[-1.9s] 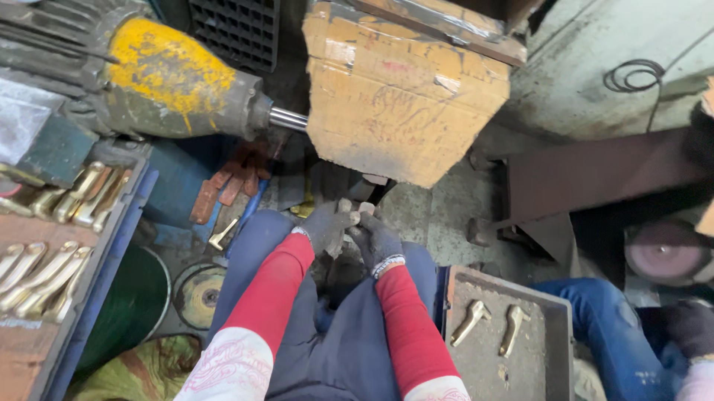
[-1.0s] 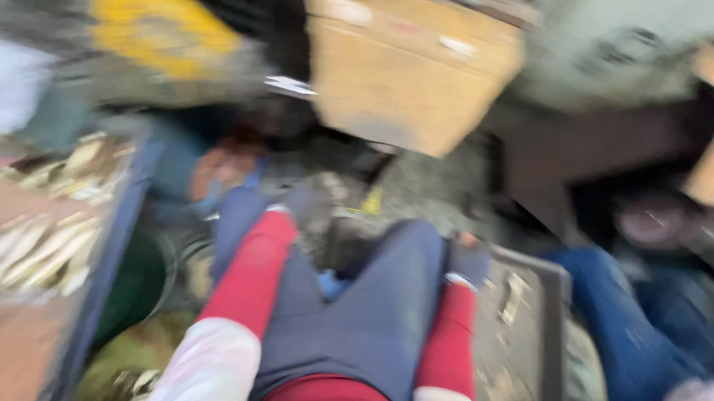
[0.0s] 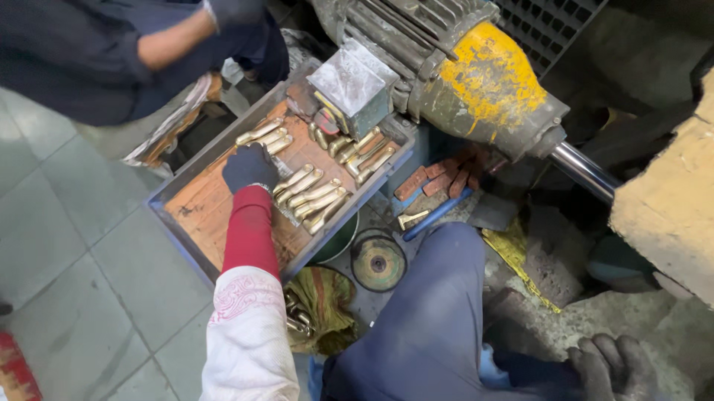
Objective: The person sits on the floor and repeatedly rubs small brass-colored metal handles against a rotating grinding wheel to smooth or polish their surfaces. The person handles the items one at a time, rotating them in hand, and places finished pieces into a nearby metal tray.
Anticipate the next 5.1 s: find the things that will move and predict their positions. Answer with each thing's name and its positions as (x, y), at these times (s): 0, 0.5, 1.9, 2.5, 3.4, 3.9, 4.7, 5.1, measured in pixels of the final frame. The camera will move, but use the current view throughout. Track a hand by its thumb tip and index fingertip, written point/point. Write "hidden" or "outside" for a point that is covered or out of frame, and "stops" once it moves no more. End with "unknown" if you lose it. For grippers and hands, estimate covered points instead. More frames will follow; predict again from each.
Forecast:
brass lever handle: (277, 145) (272, 150) (533, 323) (523, 330) (535, 333) (532, 324) (533, 324) (525, 319)
left hand: (265, 155)/(261, 155) (264, 160)/(262, 160) (590, 360)/(591, 345) (567, 330)/(551, 323) (569, 326)/(554, 320) (560, 317)/(549, 313) (557, 317)/(543, 316) (552, 312)/(541, 308)
right hand: (584, 352)/(614, 372) (562, 322)/(587, 317) (580, 345)/(595, 340) (559, 329)/(565, 328) (557, 336)/(560, 331) (549, 328)/(545, 311) (544, 326)/(543, 309) (537, 322)/(534, 304)

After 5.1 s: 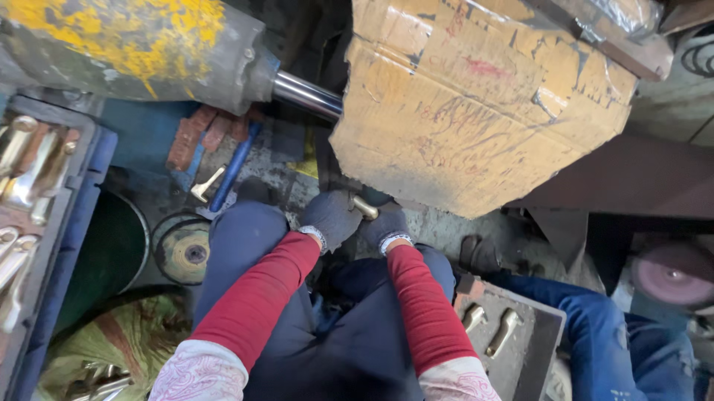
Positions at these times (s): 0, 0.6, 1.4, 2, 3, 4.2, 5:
brass lever handle: (364, 207) (364, 208) (369, 208) (365, 211) (377, 213) (362, 207) (366, 208)
right hand: (363, 214)/(354, 200) (359, 219)/(356, 204) (357, 222)/(355, 199) (353, 230)/(350, 201) (357, 242)/(361, 208) (340, 240)/(341, 204) (341, 236)/(341, 203)

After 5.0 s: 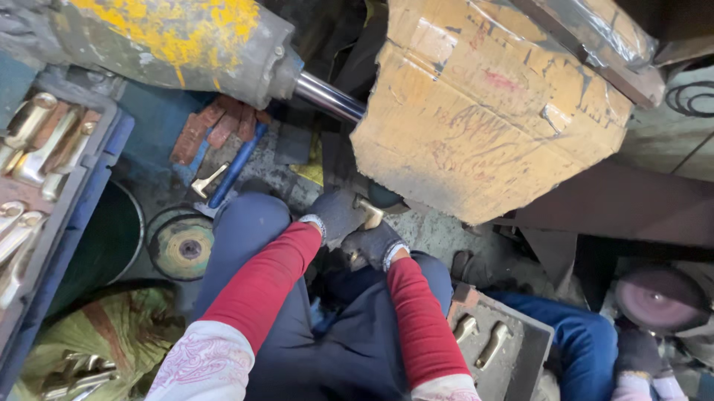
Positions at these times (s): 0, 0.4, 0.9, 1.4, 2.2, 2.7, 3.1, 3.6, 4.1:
left hand: (364, 213)/(354, 211) (371, 213)/(360, 210) (374, 217)/(365, 218) (365, 217)/(354, 214) (362, 214)/(353, 212) (371, 213)/(364, 215) (360, 217)/(361, 212) (376, 208)/(369, 208) (368, 208)/(365, 205)
right hand: (344, 239)/(346, 208) (348, 243)/(358, 208) (354, 249)/(350, 227) (350, 260)/(341, 252) (343, 251)/(338, 245) (355, 265)/(342, 249) (340, 245)/(330, 241) (357, 240)/(345, 242) (347, 246)/(345, 243)

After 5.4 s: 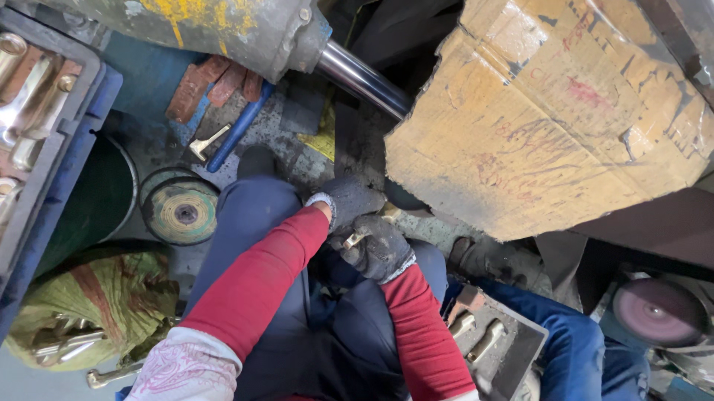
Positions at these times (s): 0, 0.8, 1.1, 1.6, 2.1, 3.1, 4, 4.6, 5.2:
brass lever handle: (368, 228) (385, 259) (398, 252) (392, 223) (382, 223) (402, 239) (383, 269) (389, 223) (380, 235)
left hand: (377, 210)/(375, 207) (375, 271)/(386, 249) (390, 279)/(395, 250) (401, 242)/(407, 227) (395, 236)/(387, 233) (403, 254)/(407, 251) (377, 302)/(393, 255) (392, 245)/(398, 233) (397, 226)/(391, 217)
right hand: (361, 224)/(350, 226) (372, 254)/(386, 246) (396, 251)/(410, 247) (410, 224)/(410, 223) (370, 236)/(380, 228) (393, 254)/(399, 230) (382, 280)/(389, 267) (383, 235)/(387, 213) (374, 236)/(377, 225)

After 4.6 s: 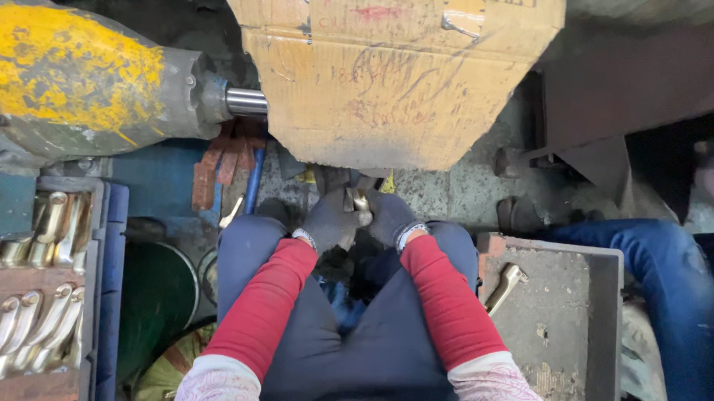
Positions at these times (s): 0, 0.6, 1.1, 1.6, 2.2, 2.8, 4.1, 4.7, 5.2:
brass lever handle: (360, 204) (361, 217) (348, 241) (351, 221) (344, 220) (348, 244) (345, 198) (357, 325) (404, 321)
left hand: (369, 219)/(370, 207) (365, 202)/(362, 198) (356, 267)/(348, 221) (356, 238)/(348, 214) (358, 204)/(344, 196) (356, 268)/(343, 221) (344, 196)/(319, 190) (306, 198)/(299, 194) (309, 200)/(301, 192)
right hand: (363, 217)/(358, 196) (356, 221)/(358, 212) (350, 249)/(344, 238) (343, 233)/(341, 216) (344, 228)/(341, 220) (338, 250)/(337, 230) (326, 207)/(323, 200) (337, 337)/(337, 316) (388, 332)/(398, 307)

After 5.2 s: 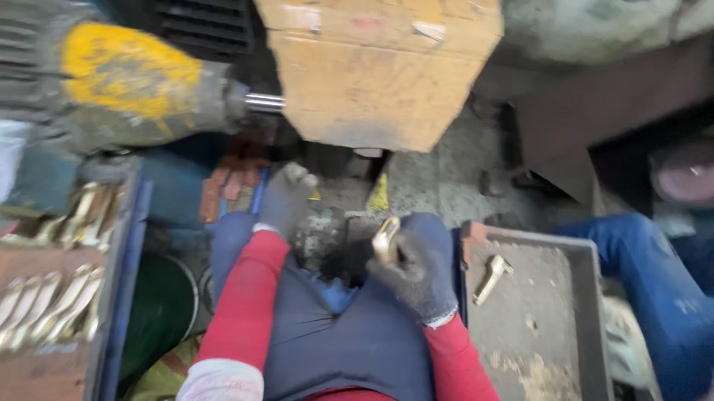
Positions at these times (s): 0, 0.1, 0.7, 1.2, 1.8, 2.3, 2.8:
brass lever handle: (385, 239) (414, 234) (569, 305) stops
reddish-brown polishing compound block: (473, 232) (473, 232) (473, 232) (480, 217) (366, 199) (357, 190) (492, 210)
left hand: (310, 181)/(304, 176) (314, 188)/(315, 180) (330, 193)/(323, 194) (341, 198)/(336, 194) (351, 214)/(347, 200) (346, 196)/(343, 193) (357, 210)/(353, 204)
right hand: (374, 264)/(382, 244) (408, 256)/(422, 241) (527, 271)/(548, 266) (483, 207)/(513, 197) (371, 199)/(372, 189) (347, 208)/(352, 192) (481, 209)/(510, 202)

